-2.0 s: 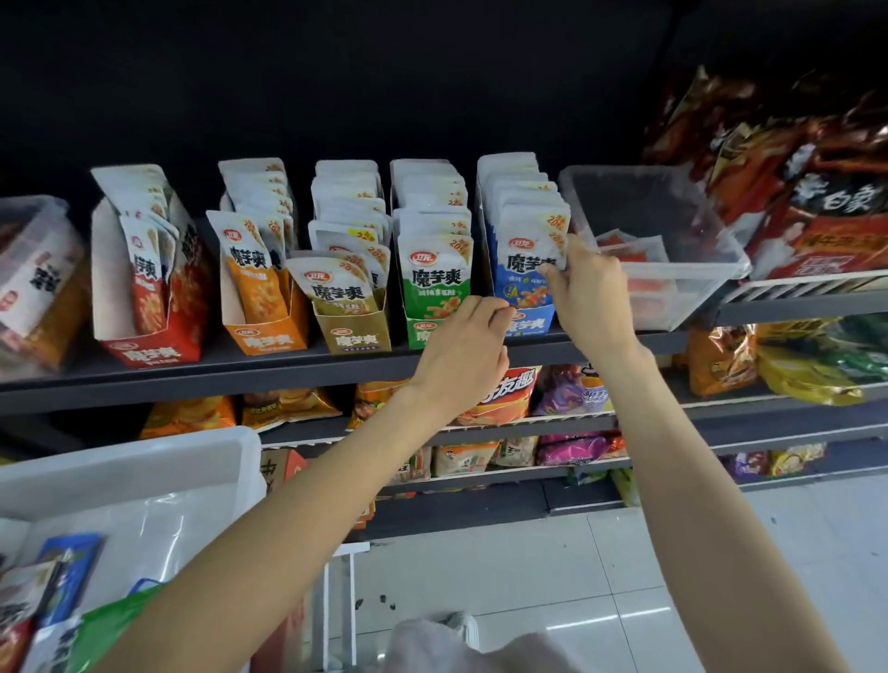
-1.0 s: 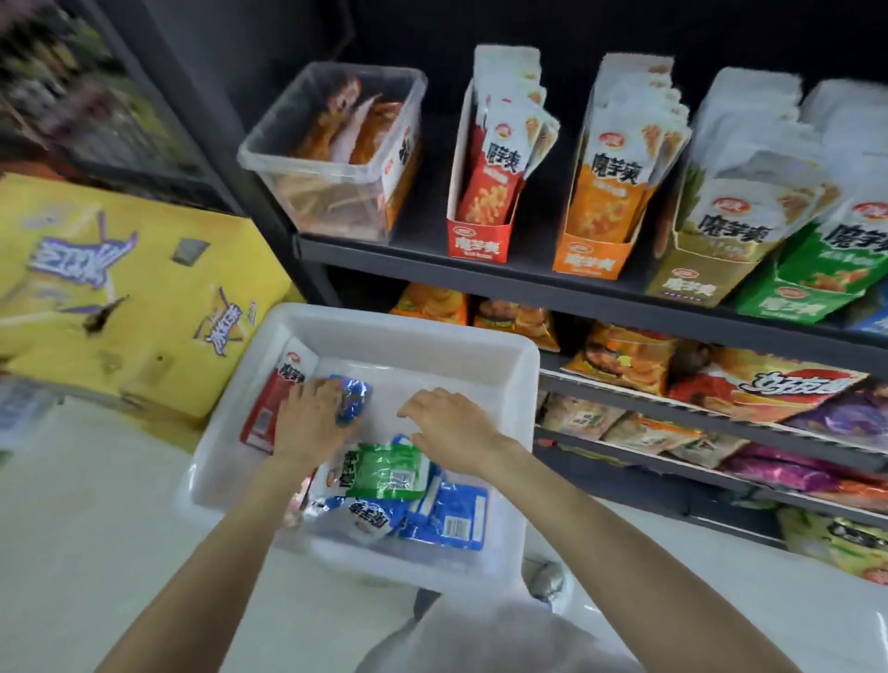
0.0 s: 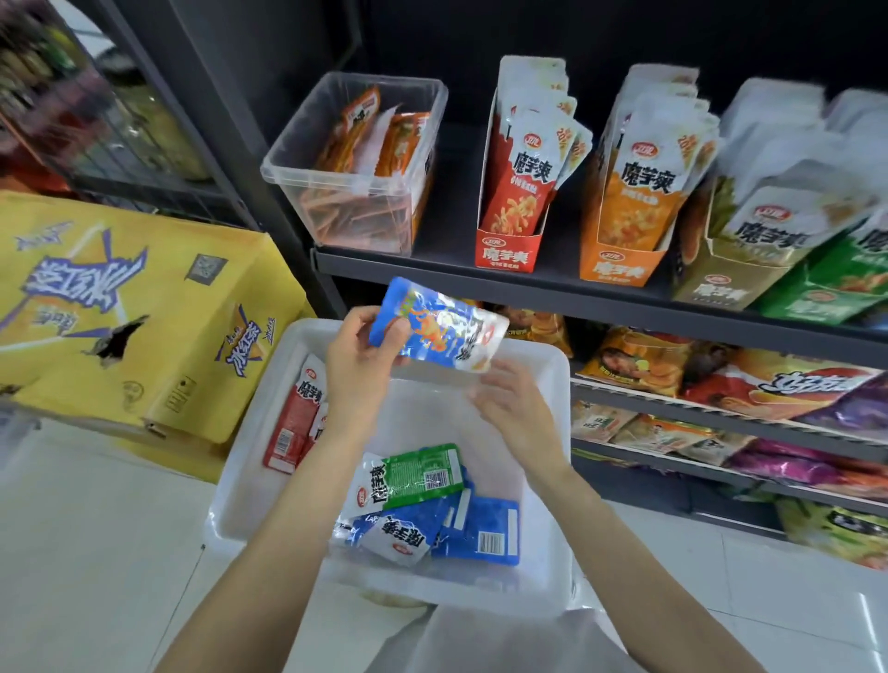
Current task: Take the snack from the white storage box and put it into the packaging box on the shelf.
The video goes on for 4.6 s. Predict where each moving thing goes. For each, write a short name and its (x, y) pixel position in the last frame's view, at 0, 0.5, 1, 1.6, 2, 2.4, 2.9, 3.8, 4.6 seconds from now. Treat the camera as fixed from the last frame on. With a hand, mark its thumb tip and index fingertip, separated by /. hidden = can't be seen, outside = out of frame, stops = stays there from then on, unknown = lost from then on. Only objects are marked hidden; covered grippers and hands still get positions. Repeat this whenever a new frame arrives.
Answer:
blue snack packet: (438, 327) (777, 372) outside outside outside outside stops
blue snack packet: (405, 530) (405, 530) (405, 530) (405, 530) (405, 530) (405, 530) (405, 530) hidden outside
green snack packet: (404, 479) (404, 479) (404, 479) (404, 479) (404, 479) (404, 479) (402, 475) (420, 415) (420, 415)
left hand: (404, 319)/(395, 316) (685, 401)/(684, 358) outside outside outside (643, 388)/(639, 362) (409, 505)/(398, 451) (405, 437)/(404, 442) (872, 341)/outside
right hand: (465, 390)/(485, 361) (801, 354)/(825, 354) outside outside outside (788, 392)/(780, 369) (439, 468)/(422, 453) (429, 454)/(425, 442) outside

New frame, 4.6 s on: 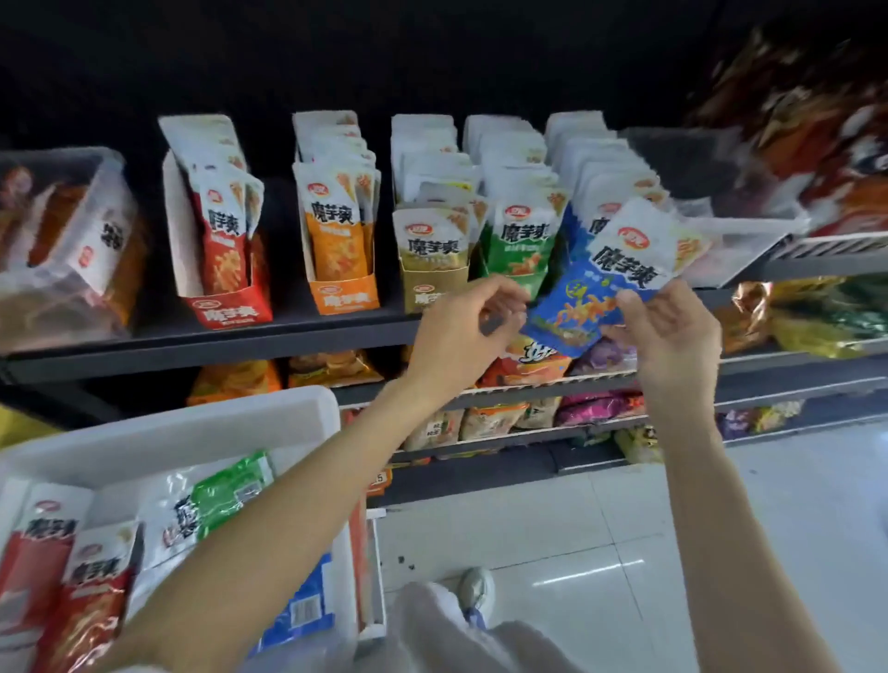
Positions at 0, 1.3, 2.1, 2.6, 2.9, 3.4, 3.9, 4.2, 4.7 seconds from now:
blue snack packet: (608, 279) (607, 222) stops
blue snack packet: (209, 589) (209, 589) (209, 589) (204, 569) (208, 481) (358, 407) (714, 218) (677, 210) (648, 212)
left hand: (519, 316)/(525, 304) (574, 311)/(588, 270) (209, 621)/(219, 524) (184, 590)/(210, 536) (115, 498)/(82, 460) (344, 437)/(336, 403) (564, 316)/(577, 285) (590, 302)/(595, 248) (567, 300)/(578, 267)
right hand: (622, 287)/(629, 288) (649, 247)/(673, 232) (235, 584)/(222, 547) (241, 553)/(235, 532) (230, 470)/(231, 447) (376, 392)/(385, 392) (729, 219)/(742, 209) (684, 213)/(688, 200) (666, 210)/(668, 207)

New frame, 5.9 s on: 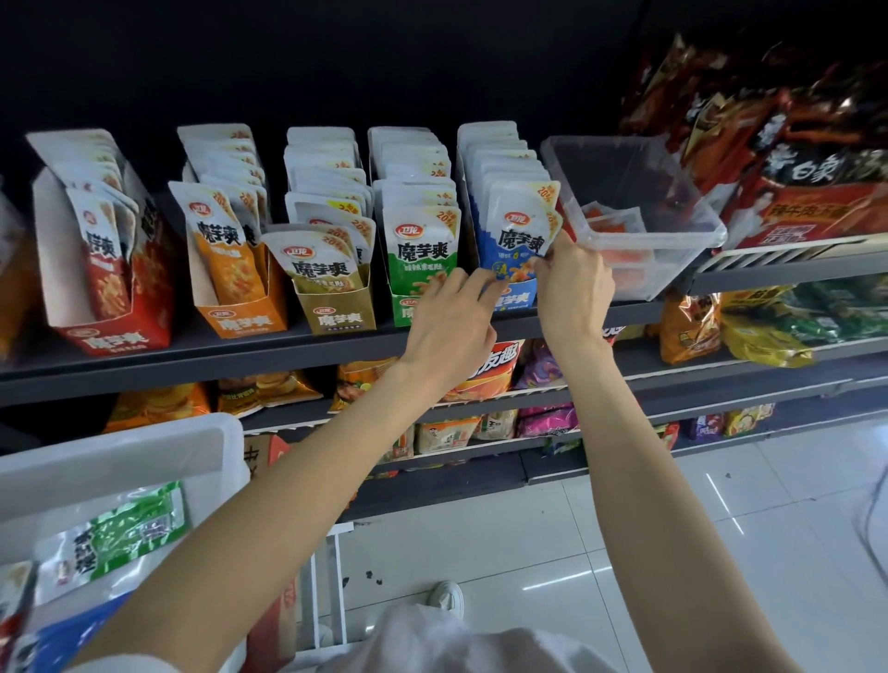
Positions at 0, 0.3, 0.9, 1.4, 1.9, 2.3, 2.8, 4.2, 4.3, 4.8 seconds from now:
blue snack packet: (69, 636) (69, 636) (69, 636) (83, 630) (61, 516) (201, 479) (493, 396) (523, 233) (518, 236) (506, 247)
left hand: (477, 324)/(493, 285) (483, 340)/(490, 302) (66, 649)/(75, 598) (82, 652)/(97, 580) outside (162, 523)/(177, 488) (446, 398)/(464, 374) (495, 204)/(486, 183) (490, 206)/(486, 185) (503, 181)/(494, 176)
right hand: (538, 253)/(552, 242) (539, 298)/(556, 276) (124, 590)/(113, 585) (93, 651)/(93, 588) (92, 528)/(82, 524) (191, 472)/(239, 406) (496, 399)/(505, 395) (550, 195)/(540, 181) (548, 196)/(533, 188) (521, 237)/(515, 221)

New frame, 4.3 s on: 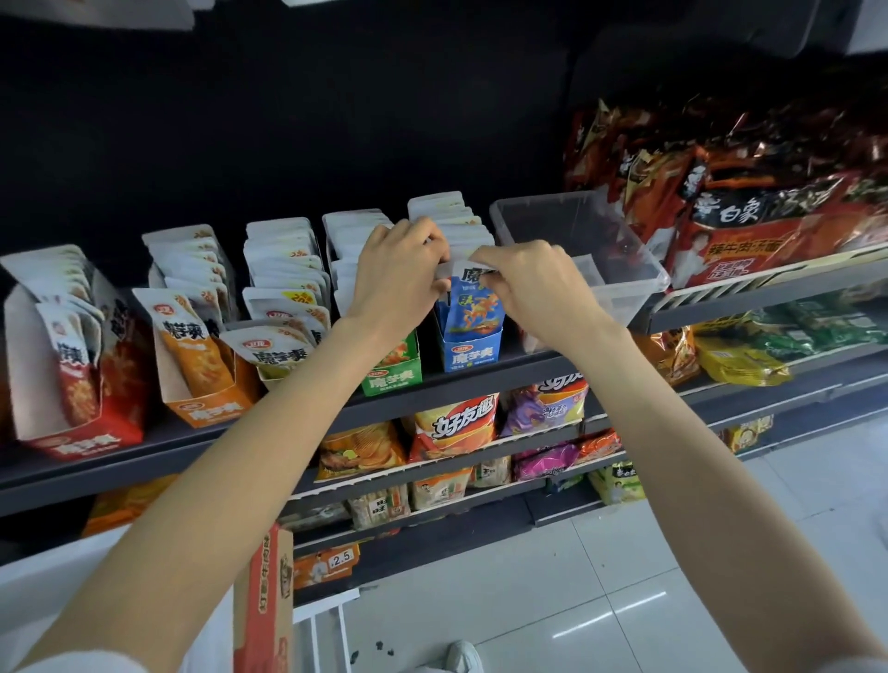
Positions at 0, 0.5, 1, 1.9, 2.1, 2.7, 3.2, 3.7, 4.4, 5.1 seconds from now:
blue snack packet: hidden hidden hidden outside (91, 658) (46, 594) (328, 502) (566, 318) (482, 301) (467, 312)
left hand: (442, 276)/(436, 257) (449, 255)/(442, 249) (217, 443)/(240, 431) outside outside outside (270, 538)/(249, 520) (444, 298)/(442, 271) (456, 270)/(452, 259) (453, 266)/(452, 256)
right hand: (492, 265)/(479, 258) (474, 302)/(468, 286) (328, 449)/(321, 438) outside/(124, 655) outside/(132, 627) outside/(49, 650) (337, 507)/(341, 491) (590, 319)/(590, 307) (511, 278)/(503, 267) (484, 303)/(483, 284)

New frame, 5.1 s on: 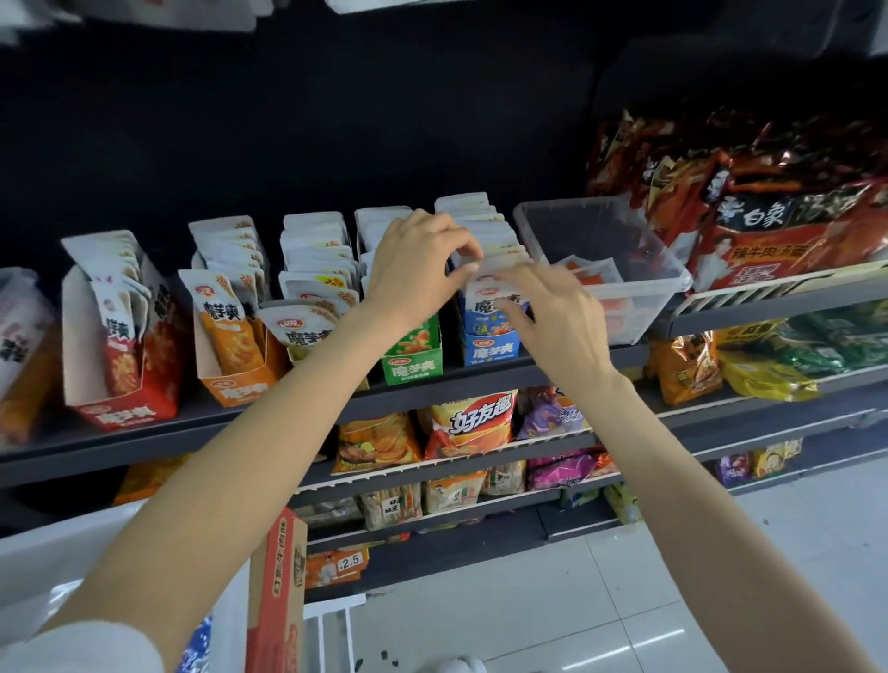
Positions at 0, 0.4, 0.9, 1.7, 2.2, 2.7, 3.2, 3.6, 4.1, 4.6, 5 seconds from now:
blue snack packet: (204, 665) (204, 665) (180, 658) (198, 582) (391, 519) (578, 364) (538, 287) (508, 298) (487, 309) (492, 314) (496, 315)
left hand: (479, 256)/(478, 248) (244, 372)/(271, 377) outside/(48, 651) (85, 653)/(77, 644) (319, 570)/(314, 560) (468, 386)/(464, 362) (482, 270)/(458, 260) (480, 270)/(461, 259) (475, 269)/(460, 258) (479, 260)/(463, 258) (383, 362)/(395, 358)
right hand: (507, 294)/(507, 276) (359, 400)/(352, 380) outside/(125, 654) (141, 619)/(134, 590) (386, 526)/(414, 484) (619, 368)/(626, 349) (565, 275)/(573, 248) (540, 272)/(548, 270) (523, 290)/(521, 286) (526, 273)/(530, 262) (464, 358)/(452, 353)

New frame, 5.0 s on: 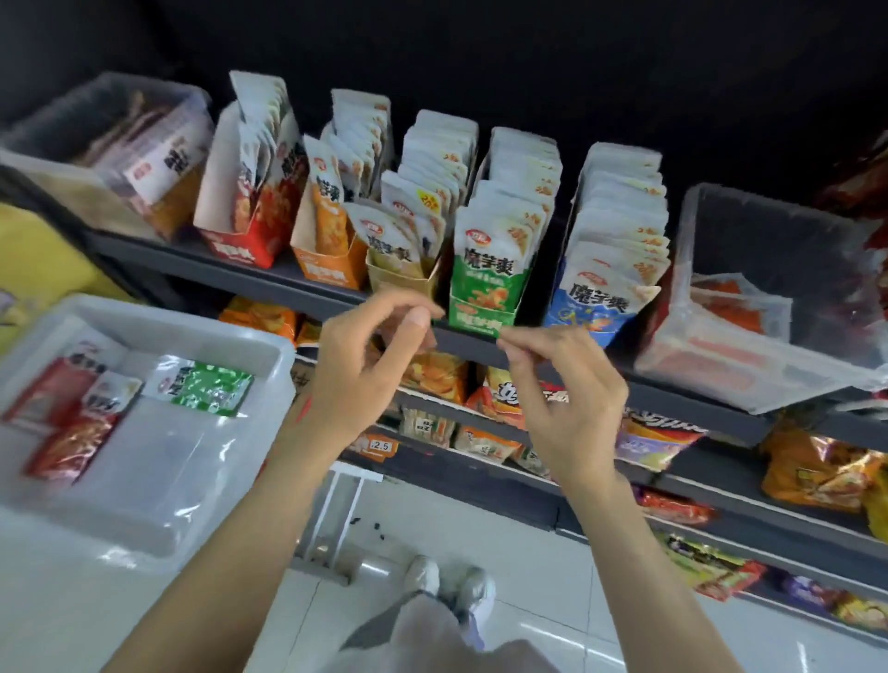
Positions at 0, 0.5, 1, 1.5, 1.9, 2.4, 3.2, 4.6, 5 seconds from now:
green snack packet: (200, 384) (200, 384) (190, 383) (157, 360) (239, 332) (471, 281) (504, 278) stops
red snack packet: (85, 427) (85, 427) (85, 427) (85, 427) (85, 427) (85, 427) (85, 427) (121, 370) (150, 156)
left hand: (424, 308)/(441, 309) (111, 446)/(116, 434) (124, 394)/(130, 368) (121, 374)/(131, 356) (199, 356)/(193, 341) (379, 293)/(402, 265) (330, 299)/(346, 281) (122, 373)/(134, 355) (124, 222)/(125, 183)
right hand: (515, 342)/(505, 331) (223, 449)/(207, 433) (192, 412)/(196, 376) (155, 365)/(162, 329) (233, 325)/(225, 304) (492, 283)/(486, 261) (402, 318)/(423, 305) (126, 326)/(131, 327) (178, 141)/(227, 139)

